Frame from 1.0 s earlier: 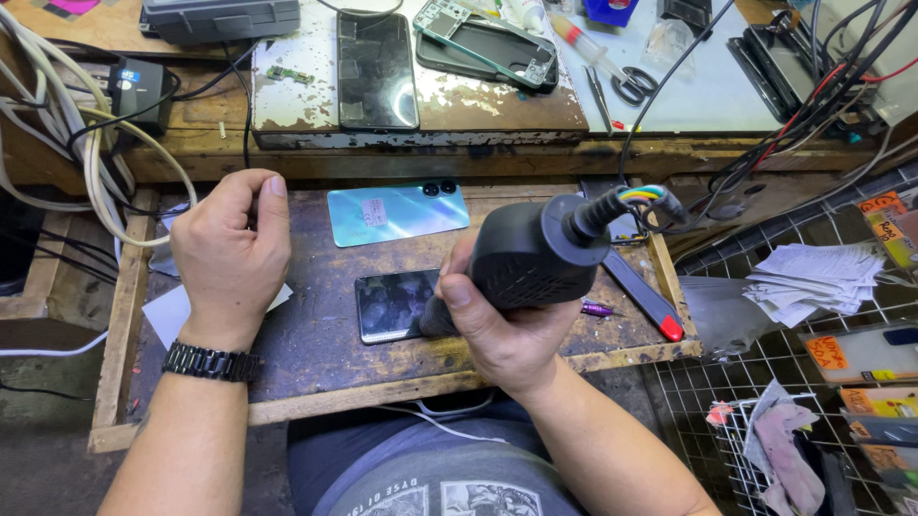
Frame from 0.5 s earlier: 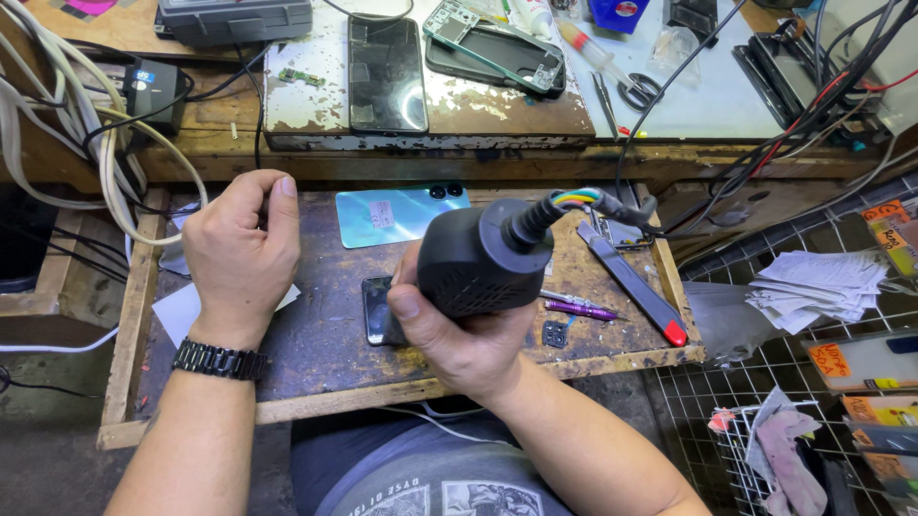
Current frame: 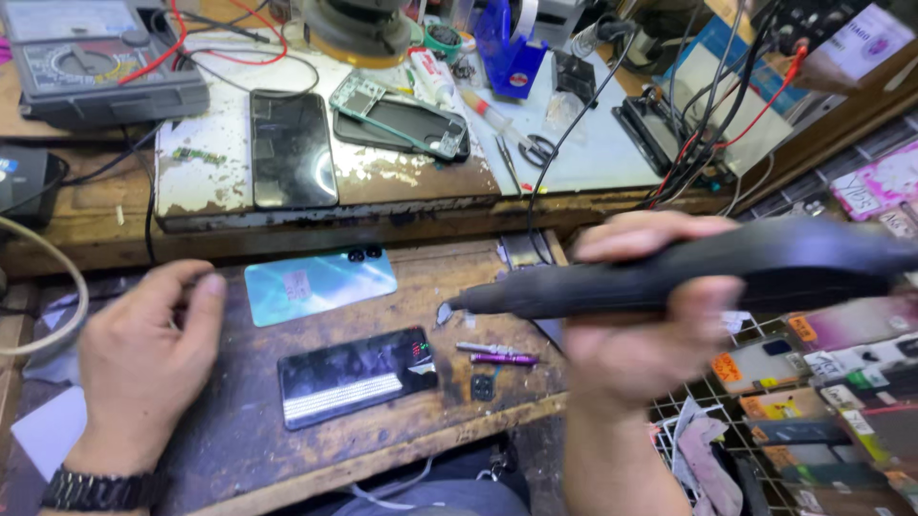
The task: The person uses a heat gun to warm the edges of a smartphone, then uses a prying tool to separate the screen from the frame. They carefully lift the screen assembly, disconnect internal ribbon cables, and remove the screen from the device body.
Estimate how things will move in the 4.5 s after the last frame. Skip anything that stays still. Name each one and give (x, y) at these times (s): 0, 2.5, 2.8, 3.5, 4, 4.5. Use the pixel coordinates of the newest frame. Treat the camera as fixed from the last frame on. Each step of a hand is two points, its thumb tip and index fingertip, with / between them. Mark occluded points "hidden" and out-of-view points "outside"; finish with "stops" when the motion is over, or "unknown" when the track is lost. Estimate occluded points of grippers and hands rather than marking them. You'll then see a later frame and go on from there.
black heat gun: (696, 272) outside hidden hidden hidden hidden
grey and red utility knife: (552, 333) (552, 333) (552, 333) (509, 251) (554, 300) (515, 372)
left hand: (216, 292)/(204, 276) (337, 275)/(343, 242) (343, 292)/(339, 246) (357, 348)/(347, 283) (356, 373)/(344, 306) (364, 407)/(349, 333)
right hand: (688, 299)/(667, 253) outside outside (523, 278)/(512, 242) (562, 281)/(547, 236) (470, 355)/(469, 328)

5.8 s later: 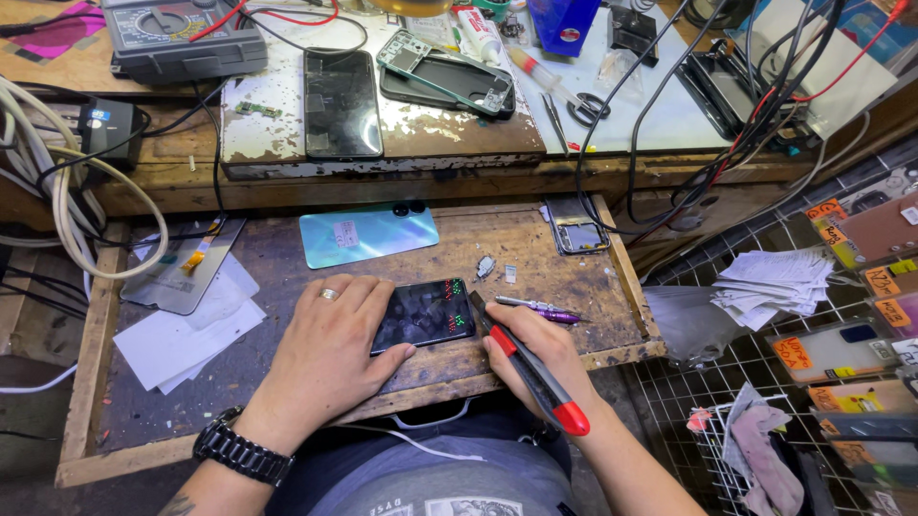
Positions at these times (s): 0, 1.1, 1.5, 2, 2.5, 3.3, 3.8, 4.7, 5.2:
grey and red utility knife: (528, 364) (533, 411) (534, 417) (528, 424) (511, 435) (544, 423) (565, 442) (525, 458) (502, 452)
left hand: (407, 349)/(387, 284) (409, 350)/(386, 288) (409, 350)/(387, 287) (410, 351)/(388, 289) (411, 351)/(389, 289) (413, 355)/(389, 279) (445, 355)/(402, 270) (453, 363)/(443, 289) (435, 352)/(444, 288)
right hand: (488, 346)/(492, 307) (492, 379)/(500, 340) (494, 384)/(502, 345) (489, 389)/(503, 355) (479, 391)/(498, 357) (499, 383)/(519, 342) (512, 406)/(530, 371) (483, 419)/(495, 398) (471, 400)/(482, 393)

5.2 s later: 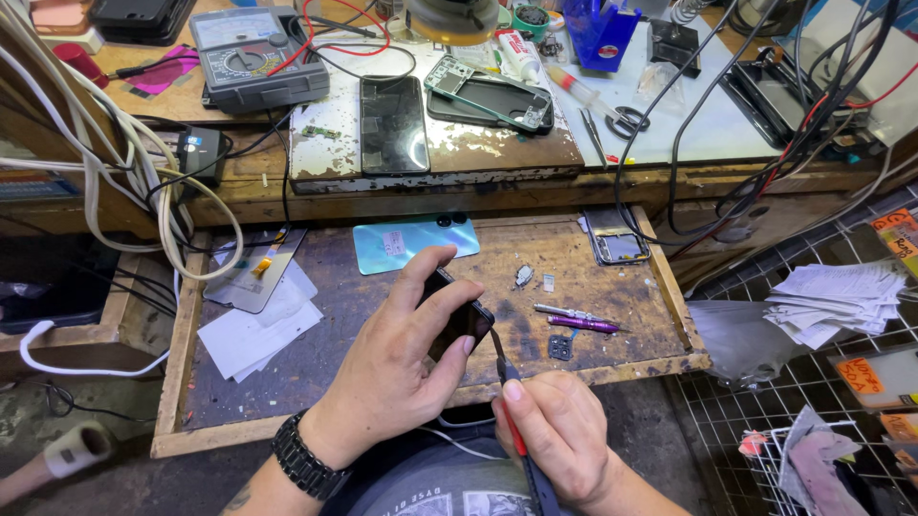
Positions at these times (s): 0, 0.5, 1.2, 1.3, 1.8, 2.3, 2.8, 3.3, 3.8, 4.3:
black smartphone: (456, 322) (457, 319) (445, 302) (435, 297) (400, 301) (381, 302) (379, 298) (372, 295) (377, 291) (389, 296)
grey and red utility knife: (526, 437) (514, 451) (505, 446) (501, 444) (493, 452) (511, 437) (527, 422) (529, 409) (534, 400) (543, 406)
left hand: (466, 345)/(474, 285) (463, 340)/(474, 283) (474, 324)/(458, 263) (466, 317)/(447, 257) (397, 283)/(371, 228) (382, 306)/(337, 221) (378, 297)/(328, 215) (380, 289)/(323, 221) (376, 280)/(325, 229) (380, 281)/(332, 241)
right hand: (500, 392)/(508, 382) (494, 403)/(502, 392) (481, 403)/(486, 384) (476, 404)/(478, 382) (460, 412)/(453, 386) (460, 416)/(450, 379) (469, 405)/(458, 366) (473, 400)/(459, 357) (476, 394)/(467, 351) (487, 397)/(477, 352)

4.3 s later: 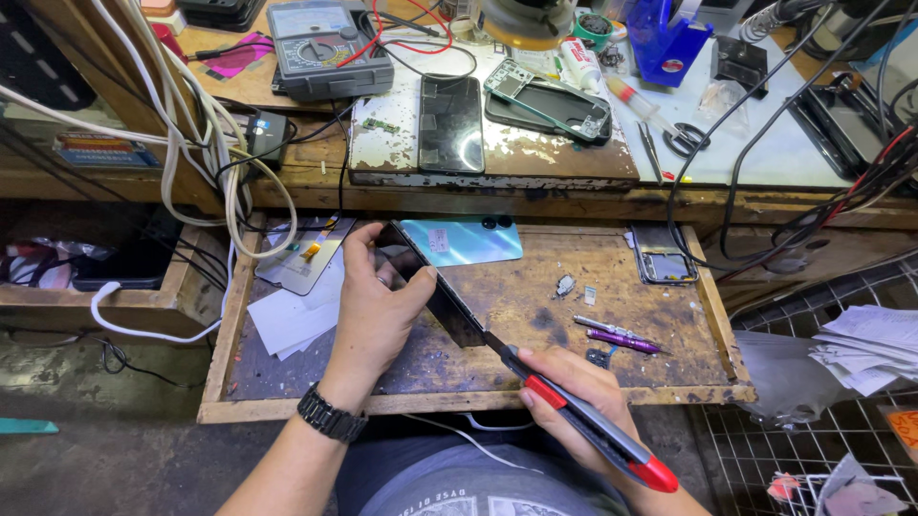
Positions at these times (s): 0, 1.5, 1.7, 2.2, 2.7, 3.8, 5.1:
black smartphone: (438, 287) (473, 313) (475, 313) (476, 317) (471, 329) (471, 331) (468, 320)
grey and red utility knife: (584, 414) (573, 427) (572, 435) (575, 435) (583, 437) (594, 431) (542, 376)
left hand: (431, 271)/(388, 227) (498, 354)/(458, 256) (497, 353)/(459, 255) (494, 360)/(463, 260) (486, 368)/(473, 266) (486, 370)/(477, 263) (476, 358)/(453, 256)
right hand: (526, 398)/(521, 352) (520, 375)/(530, 350) (519, 379)/(529, 357) (517, 389)/(526, 358) (527, 403)/(534, 363) (534, 404)/(542, 358) (487, 334)/(522, 278)

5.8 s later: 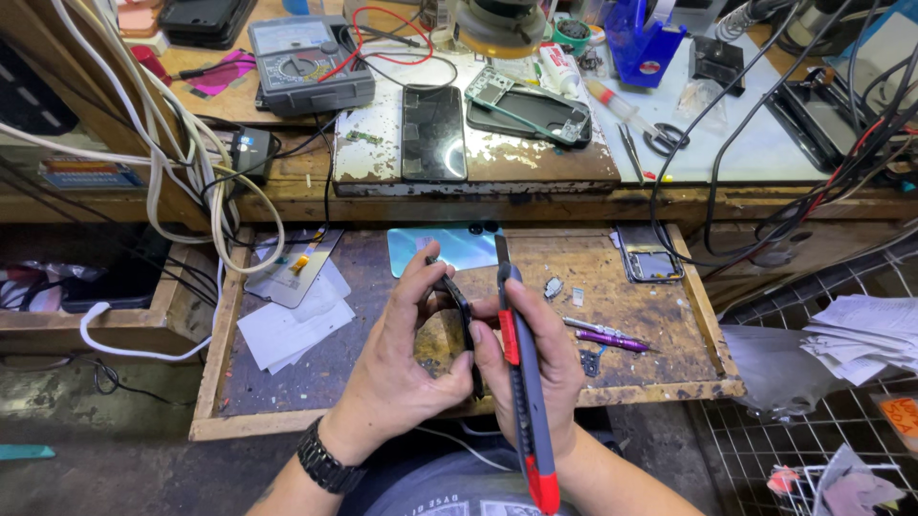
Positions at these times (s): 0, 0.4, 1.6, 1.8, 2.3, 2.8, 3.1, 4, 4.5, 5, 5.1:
black smartphone: (450, 327) (449, 324) (425, 308) (425, 309) (425, 306) (439, 325) (457, 337) (477, 340) (476, 328) (478, 316) (475, 312)
grey and red utility knife: (525, 380) (526, 367) (553, 452) (550, 451) (547, 448) (603, 433) (623, 371) (660, 387) (657, 420) (602, 445) (602, 443)
left hand: (469, 362)/(439, 262) (470, 354)/(436, 255) (411, 296)/(376, 257) (411, 295)/(378, 259) (410, 295)/(378, 258) (417, 296)/(396, 262) (422, 341)/(411, 266) (481, 395)/(512, 315) (485, 381)/(496, 296) (494, 356)/(474, 273) (498, 349)/(465, 272)
right hand: (476, 334)/(514, 285) (477, 328)/(512, 268) (518, 426)/(528, 396) (513, 426)/(521, 395) (508, 427)/(514, 395) (539, 415)/(528, 377) (564, 377)/(543, 361) (585, 382)/(565, 358) (575, 398)/(564, 358) (554, 406)/(556, 363) (554, 402)/(553, 358)

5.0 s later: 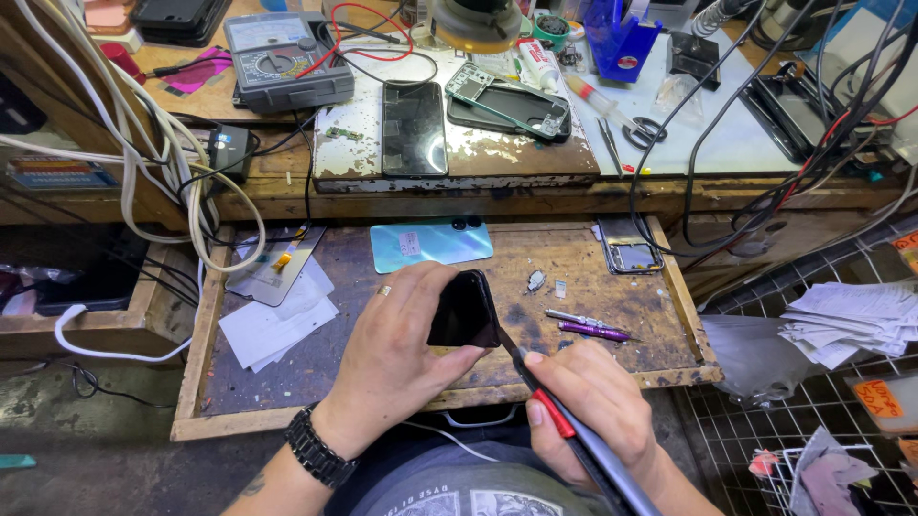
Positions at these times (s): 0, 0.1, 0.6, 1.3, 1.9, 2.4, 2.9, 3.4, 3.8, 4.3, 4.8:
black smartphone: (459, 311) (456, 307) (448, 303) (422, 292) (412, 291) (408, 292) (404, 290) (394, 285) (387, 281) (359, 285) (344, 293)
grey and red utility knife: (581, 434) (581, 432) (577, 422) (507, 412) (482, 421) (471, 441) (468, 442) (462, 443) (462, 443) (453, 452) (444, 454)
left hand: (476, 351)/(454, 268) (480, 344)/(445, 268) (477, 334)/(433, 266) (453, 318)/(405, 234) (423, 315)/(400, 235) (446, 308)/(395, 237) (441, 305)/(393, 238) (424, 293)/(370, 232) (414, 287)/(362, 225) (362, 281)/(318, 224) (335, 296)/(295, 237)
right hand: (535, 398)/(535, 355) (534, 394)/(532, 350) (524, 386)/(520, 341) (475, 362)/(479, 334) (457, 374)/(461, 348) (448, 392)/(447, 366) (445, 401)/(441, 371) (442, 402)/(433, 370) (439, 400)/(431, 371) (422, 404)/(411, 379) (421, 421)/(399, 387)

